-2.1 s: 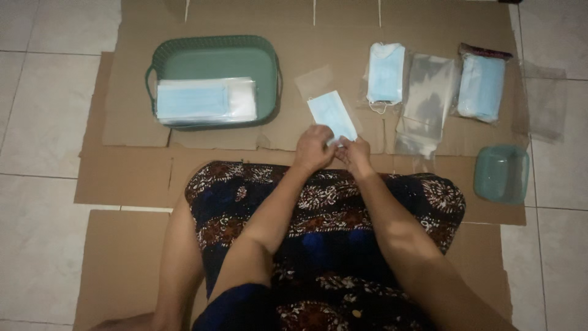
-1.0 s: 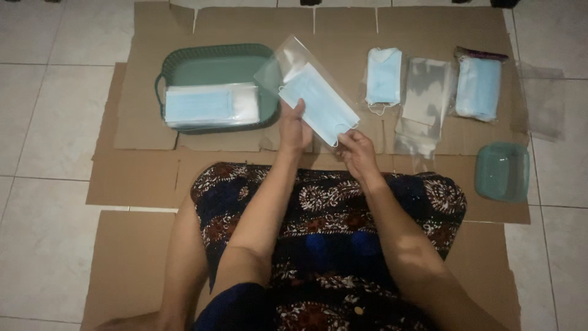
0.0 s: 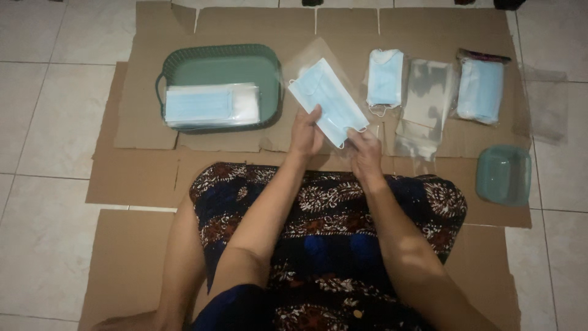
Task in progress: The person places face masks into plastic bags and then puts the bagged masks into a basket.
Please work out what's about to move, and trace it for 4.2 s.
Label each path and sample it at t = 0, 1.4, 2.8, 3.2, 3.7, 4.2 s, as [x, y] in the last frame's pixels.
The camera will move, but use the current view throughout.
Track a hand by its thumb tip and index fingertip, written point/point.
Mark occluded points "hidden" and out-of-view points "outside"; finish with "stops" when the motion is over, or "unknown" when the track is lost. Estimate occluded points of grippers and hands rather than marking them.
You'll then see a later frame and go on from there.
clear plastic bag: [323, 96] [324, 105] [333, 101] [340, 103] [335, 101] [322, 113]
left hand: [320, 102]/[317, 89] [307, 100]/[318, 97] [323, 101]/[327, 91] [329, 104]/[334, 94] [320, 98]/[327, 96] [313, 101]/[318, 104]
right hand: [345, 127]/[349, 125] [350, 130]/[357, 128] [349, 126]/[353, 130] [349, 127]/[354, 123] [350, 136]/[359, 130] [376, 124]/[366, 114]

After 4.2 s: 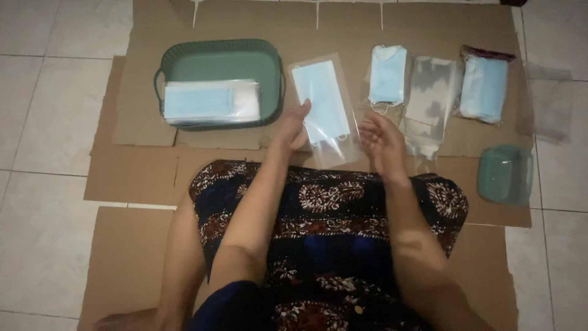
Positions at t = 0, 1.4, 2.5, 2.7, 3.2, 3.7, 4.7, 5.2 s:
blue face mask: [321, 101] [336, 70] [336, 105] [337, 107] [343, 106] [343, 110] [340, 130] [331, 128]
clear plastic bag: [323, 110] [323, 61] [340, 89] [340, 91] [346, 92] [351, 95] [347, 116] [339, 113]
left hand: [314, 98]/[319, 101] [318, 97]/[310, 84] [322, 99]/[319, 91] [323, 100]/[320, 92] [325, 106]/[323, 103] [327, 103]/[326, 98] [337, 116]/[344, 115] [332, 107]/[341, 100]
right hand: [378, 122]/[368, 112] [360, 96]/[363, 96] [361, 93]/[366, 93] [365, 96]/[365, 95] [378, 67]/[383, 52] [373, 74]/[380, 52] [375, 103]/[356, 80] [363, 77]/[371, 76]

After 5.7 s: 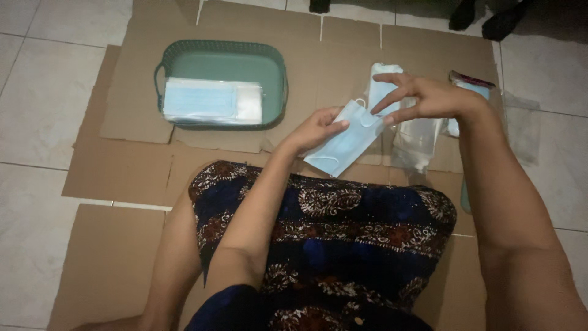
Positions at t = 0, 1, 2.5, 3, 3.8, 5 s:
blue face mask: [345, 138] [342, 139] [344, 139] [356, 111] [369, 119] [363, 107]
clear plastic bag: [353, 127] [350, 129] [353, 127] [364, 98] [377, 108] [365, 96]
left hand: [352, 122]/[357, 113] [354, 121]/[362, 108] [345, 112]/[357, 112] [346, 100]/[356, 81] [358, 109]/[357, 103] [341, 101]/[340, 95]
right hand: [386, 125]/[375, 113] [369, 136]/[357, 121] [384, 130]/[375, 117] [416, 81]/[424, 73] [408, 97]/[410, 88] [388, 98]/[393, 94]

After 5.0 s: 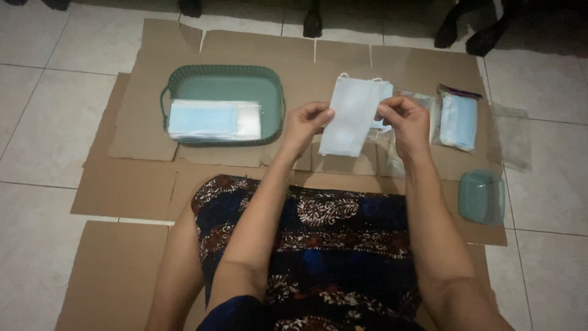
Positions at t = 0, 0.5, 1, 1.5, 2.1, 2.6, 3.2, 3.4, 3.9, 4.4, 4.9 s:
blue face mask: [354, 117] [353, 119] [349, 131] [353, 98] [352, 99] [369, 87] [326, 95] [326, 98] [308, 103] [225, 104] [209, 117]
clear plastic bag: [356, 107] [354, 111] [352, 121] [362, 90] [369, 96] [372, 90] [330, 106] [331, 109] [317, 111] [235, 106] [217, 118]
left hand: [333, 113]/[332, 107] [332, 106]/[333, 101] [336, 110]/[338, 106] [312, 96]/[323, 93] [313, 108]/[310, 101] [306, 98]/[334, 107] [320, 109]/[321, 107] [319, 117]/[320, 117] [283, 106]/[282, 108] [196, 123]/[169, 110] [174, 135]/[166, 130]
right hand: [376, 108]/[381, 104] [375, 111]/[380, 106] [370, 113]/[372, 107] [386, 87]/[391, 87] [404, 100]/[404, 101] [390, 116]/[386, 111] [382, 139]/[373, 129] [366, 147]/[366, 144] [359, 131]/[361, 126] [278, 97]/[278, 93] [251, 102]/[249, 99]

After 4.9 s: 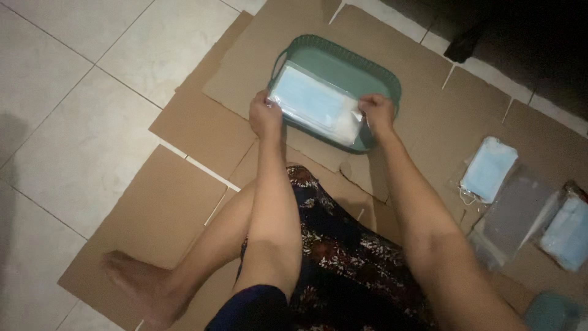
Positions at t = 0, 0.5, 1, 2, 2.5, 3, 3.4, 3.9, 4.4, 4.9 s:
clear plastic bag: [513, 214] [513, 214] [513, 214] [513, 214] [513, 214] [513, 214] [513, 214] [537, 208] [524, 201] [528, 207]
left hand: [272, 102]/[267, 93] [317, 102]/[309, 80] [319, 107]/[307, 88] [353, 92]/[337, 89] [356, 90]/[336, 88] [395, 152]/[395, 146] [410, 205]/[409, 199] [404, 205]/[405, 203] [396, 199]/[399, 198] [396, 199]/[398, 196]
right hand: [362, 105]/[361, 100] [323, 124]/[324, 104] [312, 131]/[321, 111] [443, 201]/[444, 195] [441, 191]/[438, 188] [504, 218]/[509, 214] [490, 237]/[530, 239] [494, 233]/[527, 227] [497, 229]/[496, 234] [511, 246]/[509, 243]

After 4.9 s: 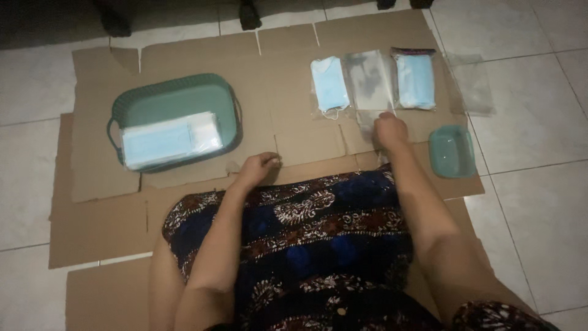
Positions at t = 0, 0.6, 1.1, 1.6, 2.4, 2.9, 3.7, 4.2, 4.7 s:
clear plastic bag: [371, 90] [309, 128] [269, 131] [270, 129] [267, 130] [267, 132] [264, 136] [266, 142] [256, 144]
blue face mask: [330, 84] [330, 84] [330, 84] [330, 84] [328, 83] [328, 82] [326, 89] [332, 94] [248, 147]
left hand: [275, 160]/[278, 157] [291, 136]/[313, 144] [268, 145]/[272, 136] [264, 141]/[270, 134] [261, 143]/[267, 136] [264, 144]/[269, 138] [265, 144]/[268, 138] [260, 141]/[242, 140] [244, 150]/[242, 143]
right hand: [379, 126]/[379, 124] [319, 146]/[320, 134] [339, 113]/[337, 94] [331, 115]/[328, 107] [328, 110]/[332, 109] [329, 110]/[329, 103] [331, 116]/[331, 111] [353, 89]/[350, 93] [270, 167]/[262, 157]

